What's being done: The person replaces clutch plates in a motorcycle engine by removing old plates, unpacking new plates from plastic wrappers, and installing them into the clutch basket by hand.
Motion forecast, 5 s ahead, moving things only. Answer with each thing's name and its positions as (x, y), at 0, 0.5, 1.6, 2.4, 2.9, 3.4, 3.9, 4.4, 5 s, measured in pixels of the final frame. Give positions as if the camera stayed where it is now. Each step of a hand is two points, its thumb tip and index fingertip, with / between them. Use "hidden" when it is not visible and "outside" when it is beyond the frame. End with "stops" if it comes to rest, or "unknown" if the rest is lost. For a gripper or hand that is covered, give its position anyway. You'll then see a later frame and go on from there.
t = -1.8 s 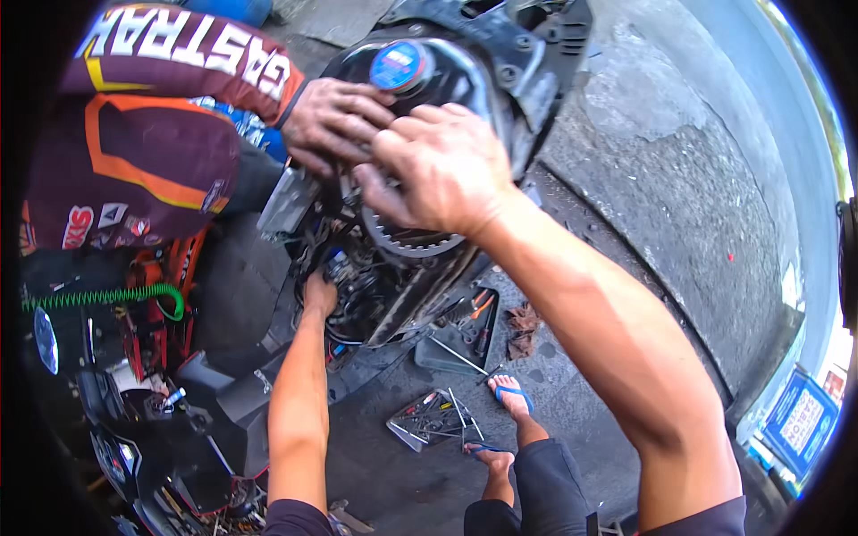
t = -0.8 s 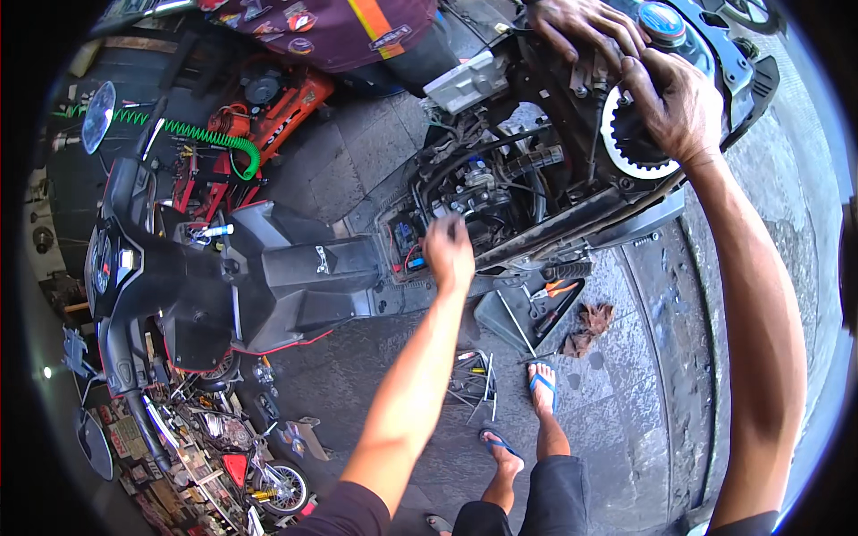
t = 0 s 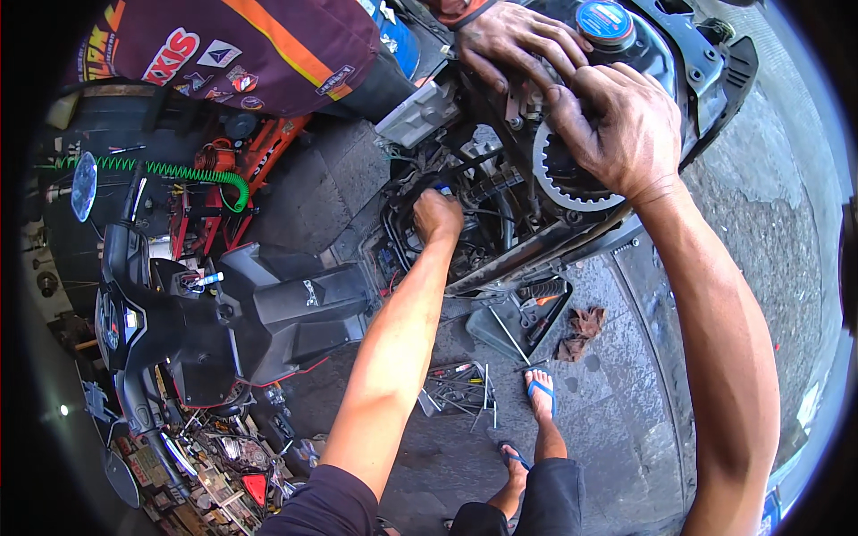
steel clutch plate with inner teeth: (585, 158) (594, 150) hidden (512, 510) (429, 518) (351, 512) (348, 533) (249, 517) hidden
left hand: (449, 198)/(440, 201) (434, 312)/(429, 313) (407, 510)/(415, 510) (387, 516)/(391, 518) (359, 512)/(360, 513) (331, 493)/(338, 496) (330, 511)/(335, 506) (223, 495)/(207, 472) (180, 482)/(181, 473)
right hand: (556, 99)/(575, 90) (567, 80)/(585, 77) (498, 486)/(519, 487) (502, 501)/(512, 505) (327, 434)/(334, 429) (341, 509)/(351, 505) outside (365, 535)/(377, 517) (461, 239)/(461, 203)

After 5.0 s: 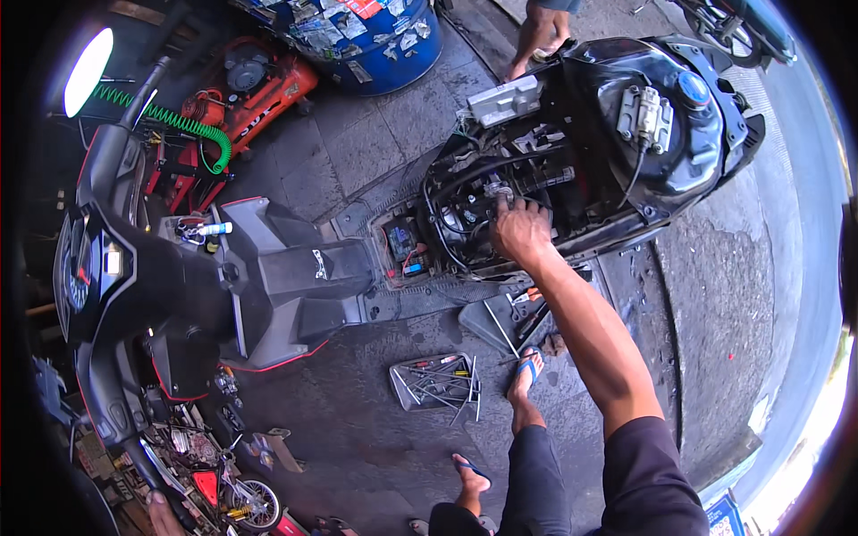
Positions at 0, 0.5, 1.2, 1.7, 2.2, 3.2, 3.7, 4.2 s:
left hand: (163, 502)/(159, 488) (170, 513)/(164, 500) (170, 507)/(168, 499) (177, 524)/(161, 501) (167, 509)/(168, 505) stops
right hand: (505, 222)/(506, 189) (493, 223)/(507, 185) (492, 200)/(502, 181) (510, 172)/(513, 175) (509, 173)/(511, 176) (505, 173)/(506, 177) (500, 175)/(503, 180) (509, 173)/(513, 176)

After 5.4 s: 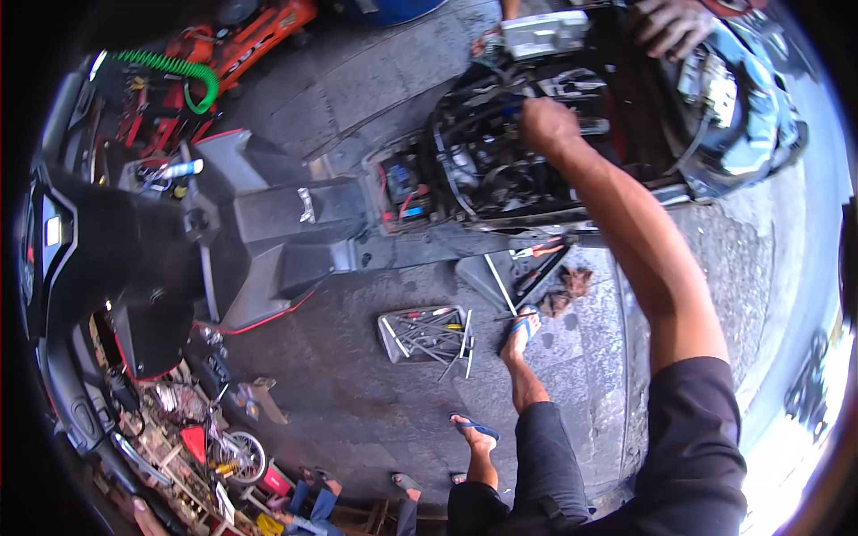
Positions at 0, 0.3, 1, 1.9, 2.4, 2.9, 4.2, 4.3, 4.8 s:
steel clutch plate with inner teeth: hidden hidden (301, 506) (230, 494) (188, 469) (175, 442) (211, 429) (212, 434) (203, 414)
left hand: (144, 504)/(144, 493) (157, 493)/(151, 478) (292, 494)/(295, 486) (229, 488)/(235, 488) (194, 472)/(197, 470) (181, 447)/(184, 445) (216, 433)/(219, 432) (216, 439)/(218, 438) (204, 419)/(204, 418)
right hand: (532, 119)/(532, 120) (435, 237)/(446, 237) (470, 438)/(483, 424) (225, 481)/(233, 481) (183, 458)/(189, 458) (168, 425)/(173, 427) (211, 424)/(213, 424) (213, 429)/(214, 429) (206, 406)/(207, 406)

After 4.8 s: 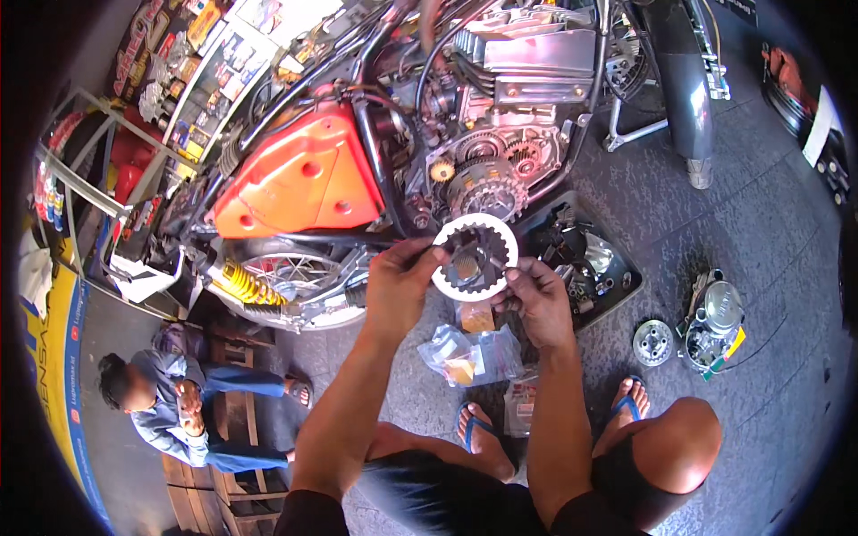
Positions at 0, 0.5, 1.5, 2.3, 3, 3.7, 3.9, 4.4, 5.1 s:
steel clutch plate with inner teeth: (475, 256) (496, 219) (494, 200) (494, 200) (494, 200) (494, 200) (494, 200) (494, 200) hidden
clutch friction plate with outer tabs: hidden hidden hidden hidden (486, 290) (476, 277) (475, 279) (482, 285) (498, 219)
left hand: (440, 250)/(440, 243) (457, 218)/(452, 223) (463, 204)/(449, 194) (377, 278)/(373, 276) (416, 283)/(411, 278) (426, 285)/(430, 279) (425, 285)/(430, 279) (434, 287)/(436, 266) (467, 230)/(467, 229)
right hand: (510, 271)/(503, 268) (519, 242)/(512, 245) (523, 228)/(522, 214) (515, 279)/(519, 270) (509, 275)/(510, 268) (528, 248)/(516, 248) (531, 247)/(516, 250) (520, 269)/(514, 254) (545, 219)/(543, 214)

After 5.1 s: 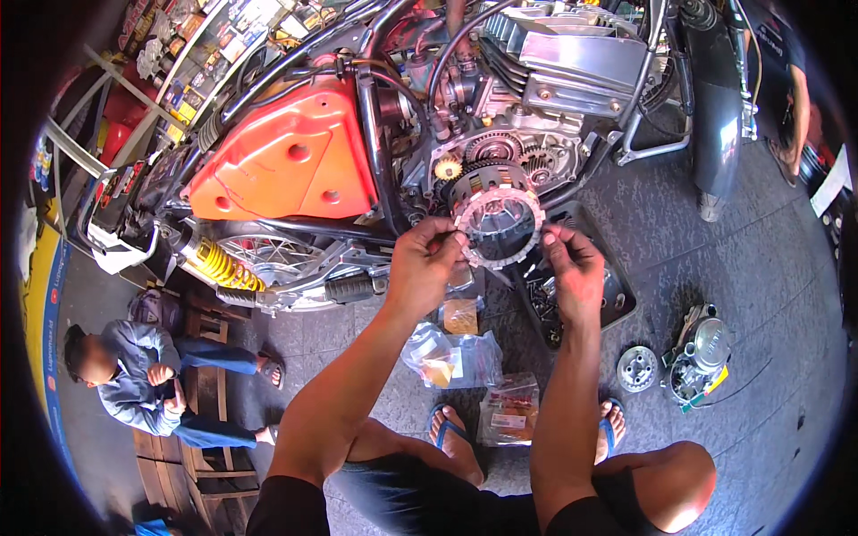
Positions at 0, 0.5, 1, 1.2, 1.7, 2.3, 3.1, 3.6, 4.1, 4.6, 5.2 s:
clutch friction plate with outer tabs: (499, 228) (501, 223) (499, 215) (509, 209) (538, 199) (521, 205) (500, 211) stops
left hand: (464, 237)/(465, 235) (462, 228)/(453, 226) (459, 218)/(448, 215) (470, 211)/(457, 207) (482, 214)/(470, 200) (480, 222)/(466, 203) (499, 253)/(463, 212) (500, 252)/(465, 212) (505, 252)/(469, 217) (507, 253)/(469, 216) (435, 266)/(432, 247)
right hand: (549, 235)/(548, 228) (540, 224)/(539, 225) (532, 223)/(537, 224) (536, 222)/(542, 223) (562, 217)/(566, 212) (554, 229)/(564, 214) (516, 252)/(537, 207) (517, 247)/(536, 204) (518, 250)/(537, 206) (516, 253)/(537, 206) (552, 263)/(548, 254)

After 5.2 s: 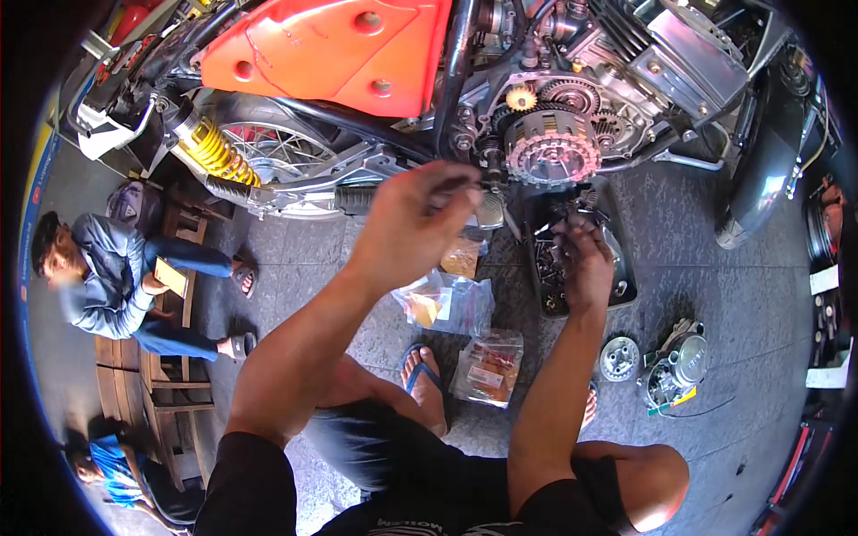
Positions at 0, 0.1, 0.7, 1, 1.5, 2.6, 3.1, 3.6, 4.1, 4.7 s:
clutch friction plate with outer tabs: hidden hidden (488, 216) (482, 237) (509, 248) (545, 234) (556, 210) (546, 185) (540, 176) (537, 165)
left hand: (475, 196)/(472, 176) (438, 188)/(438, 173) (419, 207)/(417, 193) (436, 221)/(431, 212) (466, 230)/(471, 230) (490, 212)/(495, 214) (522, 189)/(523, 179) (523, 165)/(519, 152) (512, 161)/(504, 149) (503, 154)/(491, 144)
right hand: (576, 229)/(572, 218) (555, 230)/(553, 221) (516, 221)/(518, 215) (524, 229)/(520, 225) (569, 247)/(560, 231) (594, 241)/(585, 237) (576, 239)/(574, 233) (561, 219)/(557, 214) (549, 206)/(547, 206) (547, 193)/(543, 197)

